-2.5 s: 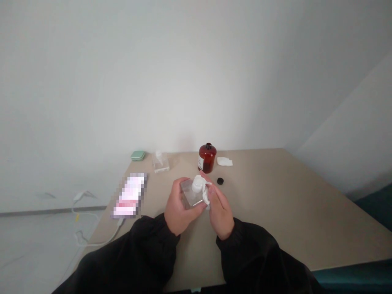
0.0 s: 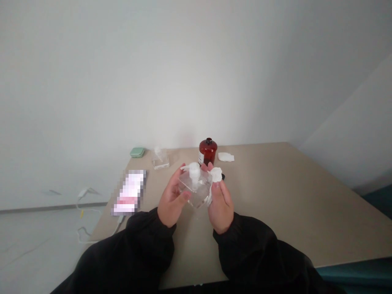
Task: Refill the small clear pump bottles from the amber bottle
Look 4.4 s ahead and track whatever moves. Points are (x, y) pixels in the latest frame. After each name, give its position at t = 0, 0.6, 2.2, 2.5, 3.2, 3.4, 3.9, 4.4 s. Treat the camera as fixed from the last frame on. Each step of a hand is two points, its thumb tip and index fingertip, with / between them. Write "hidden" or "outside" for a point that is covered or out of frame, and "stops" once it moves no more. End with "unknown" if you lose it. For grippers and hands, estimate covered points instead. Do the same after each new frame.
small clear pump bottle: (195, 187) (194, 197) (178, 179) (188, 181) (208, 187) (195, 157) (173, 155) (169, 155)
crumpled white tissue: (215, 177) (206, 173) (212, 197) (246, 179) (247, 183) stops
left hand: (191, 196)/(186, 169) (198, 212)/(192, 182) (185, 190)/(171, 171) unknown
right hand: (213, 180)/(208, 166) (206, 177)/(197, 168) (212, 182)/(201, 189) (245, 182)/(244, 173) (216, 198)/(208, 159) (205, 163)/(202, 126) (178, 159)/(173, 141) (174, 158)/(171, 135)

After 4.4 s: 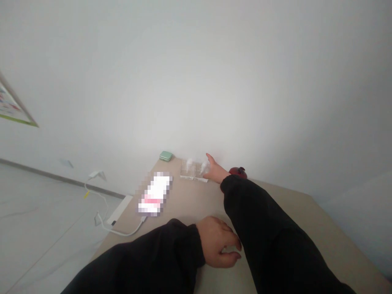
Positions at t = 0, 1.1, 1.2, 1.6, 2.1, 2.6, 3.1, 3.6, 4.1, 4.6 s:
amber bottle with white label: (236, 176) (235, 202) (234, 210) (231, 217) (239, 227) (240, 233) (242, 257) (233, 276) (232, 220) (235, 220)
crumpled white tissue: (272, 227) (272, 227) (272, 227) (268, 220) (280, 220) (287, 230) (308, 259) (339, 281) (277, 210) (287, 213)
left hand: (238, 259)/(238, 252) (231, 222)/(216, 190) unknown
right hand: (204, 176)/(206, 154) (235, 209)/(257, 177) (238, 225)/(255, 185) (266, 216)/(266, 213) (271, 214)/(268, 218) (269, 224)/(258, 219) (295, 266)/(287, 264) (307, 275)/(311, 280) (270, 208)/(266, 204) (244, 210)/(240, 206)

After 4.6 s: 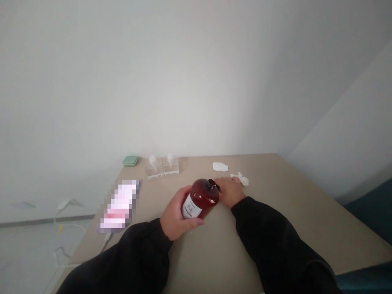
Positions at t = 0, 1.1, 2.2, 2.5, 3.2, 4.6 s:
amber bottle with white label: (200, 200) (203, 203) (206, 208) (205, 206) (206, 206) (199, 161)
black screw cap: hidden (219, 189) (225, 198) (221, 196) hidden (203, 145)
left hand: (203, 221)/(196, 187) (207, 223)/(199, 189) (206, 227)/(200, 193) (206, 226)/(200, 193) (203, 223)/(199, 192) (209, 230)/(201, 190)
right hand: (214, 187)/(211, 184) (221, 190)/(216, 179) (235, 184)/(236, 197) (220, 197)/(219, 194) (214, 186)/(227, 200) (193, 145)/(205, 150)

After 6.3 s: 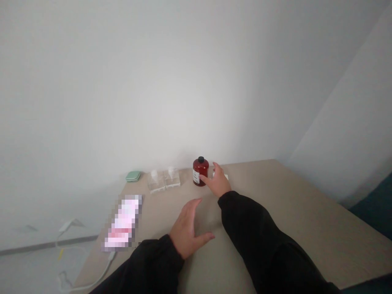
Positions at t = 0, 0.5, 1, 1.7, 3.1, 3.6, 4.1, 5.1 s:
amber bottle with white label: (200, 171) (193, 194) (196, 205) (199, 229) (192, 214) (183, 205) (192, 203) (190, 207)
black screw cap: (201, 159) (194, 173) (201, 181) (213, 194) (190, 184) (176, 176) (192, 176) (190, 183)
crumpled white tissue: (214, 174) (206, 193) (206, 204) (220, 199) (206, 215) (190, 227) (205, 204) (202, 216)
left hand: (211, 234)/(200, 200) (200, 215)/(178, 189) (206, 223)/(193, 190) (189, 231)/(207, 219) (191, 216)/(187, 196) (185, 209)/(181, 192) (187, 212)/(181, 189) (191, 213)/(177, 189)
right hand: (201, 177)/(214, 163) (190, 199)/(195, 177) (197, 202)/(194, 194) (223, 179)/(202, 181) (210, 197)/(200, 181) (189, 210)/(192, 181) (195, 202)/(201, 178) (206, 192)/(188, 190)

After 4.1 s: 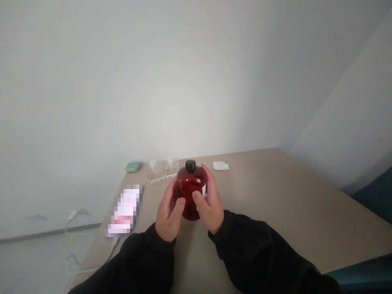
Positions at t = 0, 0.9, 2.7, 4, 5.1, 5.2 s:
amber bottle with white label: (191, 192) (190, 195) (186, 191) (189, 158) stops
black screw cap: (190, 165) (189, 172) (185, 178) (188, 146) stops
crumpled white tissue: (205, 192) (201, 204) (195, 203) (189, 178) (187, 196) (187, 196)
left hand: (186, 200)/(180, 178) (189, 202)/(175, 178) (177, 208)/(177, 178) (177, 194)/(175, 181) (124, 226)/(120, 213) (125, 226)/(121, 213)
right hand: (194, 190)/(200, 167) (206, 181)/(187, 179) (179, 213)/(183, 174) (193, 167)/(189, 169) (184, 193)/(185, 195) (185, 192)/(185, 194)

